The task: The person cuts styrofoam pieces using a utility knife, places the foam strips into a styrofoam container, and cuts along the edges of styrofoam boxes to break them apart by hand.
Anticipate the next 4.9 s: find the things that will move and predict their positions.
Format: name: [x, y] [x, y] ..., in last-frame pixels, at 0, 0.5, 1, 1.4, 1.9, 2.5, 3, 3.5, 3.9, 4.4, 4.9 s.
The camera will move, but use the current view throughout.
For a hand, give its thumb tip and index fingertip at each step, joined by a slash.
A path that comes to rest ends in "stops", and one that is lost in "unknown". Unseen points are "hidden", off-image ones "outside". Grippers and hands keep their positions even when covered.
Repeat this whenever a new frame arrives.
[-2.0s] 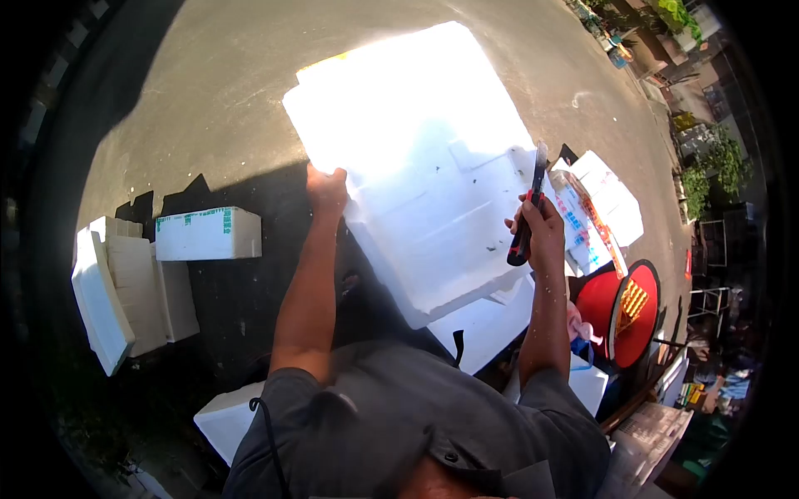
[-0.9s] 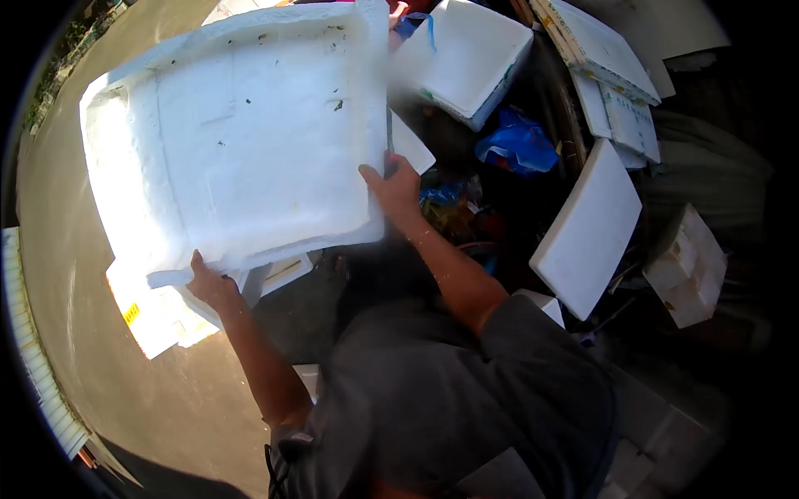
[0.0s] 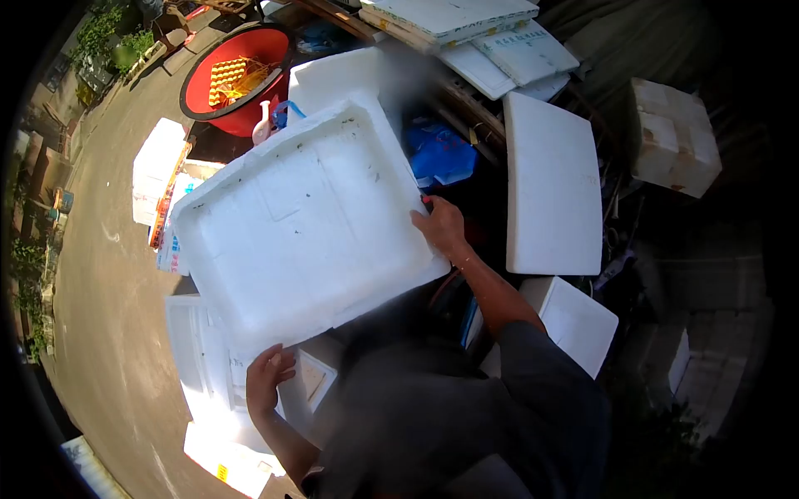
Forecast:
red and black utility knife: [426, 201] [581, 148] [598, 107] [605, 123] [611, 98] [578, 108] [521, 110] [482, 205] [597, 170] [598, 163] [570, 252]
shallow white styrofoam tray: [306, 225] [459, 162] [518, 119] [509, 138] [523, 144] [536, 162] [549, 160] [544, 168] stops
left hand: [273, 353]/[275, 346] [340, 184]/[332, 175] outside outside [479, 100]/[466, 94] [496, 129]/[490, 120] [498, 118]/[494, 114] [495, 123]/[489, 118] [502, 118]/[494, 115] [511, 102]/[509, 85] [510, 102]/[506, 85]
right hand: [413, 214]/[427, 201] [573, 156]/[582, 152] [601, 114]/[602, 107] [605, 126]/[606, 119] [619, 100]/[616, 94] [569, 110]/[576, 110] [518, 102]/[521, 110] [476, 203]/[478, 204] [593, 172]/[597, 179] [593, 167]/[594, 170] [567, 249]/[569, 254]

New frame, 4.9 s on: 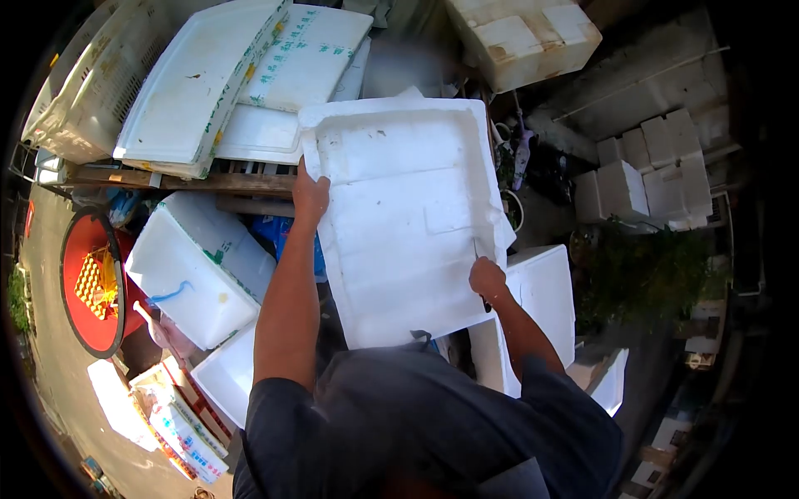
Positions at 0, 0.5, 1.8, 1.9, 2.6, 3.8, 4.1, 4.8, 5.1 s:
red and black utility knife: [481, 268] [439, 151] [377, 174] [366, 153] [433, 127] [336, 152] [367, 108] [438, 159] [437, 145]
shallow white styrofoam tray: [406, 225] [401, 223] [404, 219] [404, 216] [404, 214] [408, 207] [407, 212] [421, 210] [409, 204]
left hand: [322, 178]/[305, 154] [323, 179]/[308, 156] [324, 178]/[311, 159] [323, 179]/[311, 163] [323, 178]/[309, 167] [324, 180]/[316, 165] [326, 180]/[313, 170] [382, 112]/[345, 73] [406, 109]/[394, 68]
right hand: [477, 269]/[481, 268] [439, 140]/[437, 144] [370, 167]/[371, 169] [374, 161]/[374, 155] [443, 133]/[449, 132] [330, 131]/[323, 134] [371, 83]/[351, 90] [447, 142]/[436, 145] [445, 129]/[438, 129]

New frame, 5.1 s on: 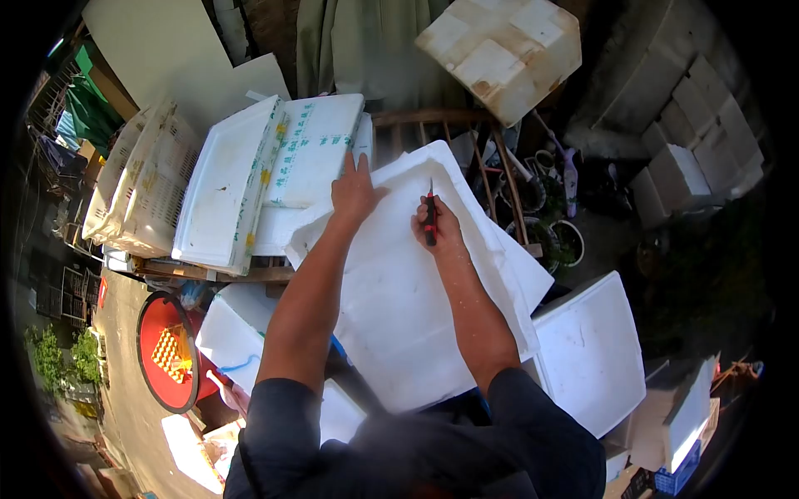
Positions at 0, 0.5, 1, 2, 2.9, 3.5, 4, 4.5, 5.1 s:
red and black utility knife: [431, 215] [425, 204] [465, 218] [378, 233] [328, 210] [460, 131] [459, 122] [534, 157] [404, 163]
shallow white styrofoam tray: [409, 281] [404, 284] [417, 293] [328, 333] [295, 323] [367, 257] [338, 254] [242, 267] [155, 310]
short white styrofoam strip: hidden hidden hidden hidden hidden [164, 322] [314, 346] [249, 362] [228, 404]
long white styrofoam strip: hidden hidden hidden hidden hidden [463, 193] [458, 198] [488, 166] [360, 202]
left hand: [386, 191]/[362, 155] [382, 198]/[367, 187] [374, 198]/[359, 184] [258, 251]/[243, 223] [210, 255]/[204, 237] [130, 290]/[129, 280] [284, 291]/[284, 282] [202, 322]/[202, 315] [159, 402]/[158, 395]
right hand: [435, 195]/[426, 199] [430, 185]/[427, 188] [451, 218]/[453, 217] [387, 250]/[400, 241] [334, 233]/[349, 218] [445, 154]/[469, 148] [439, 145]/[466, 143] [523, 106]/[536, 118] [391, 121]/[398, 135]

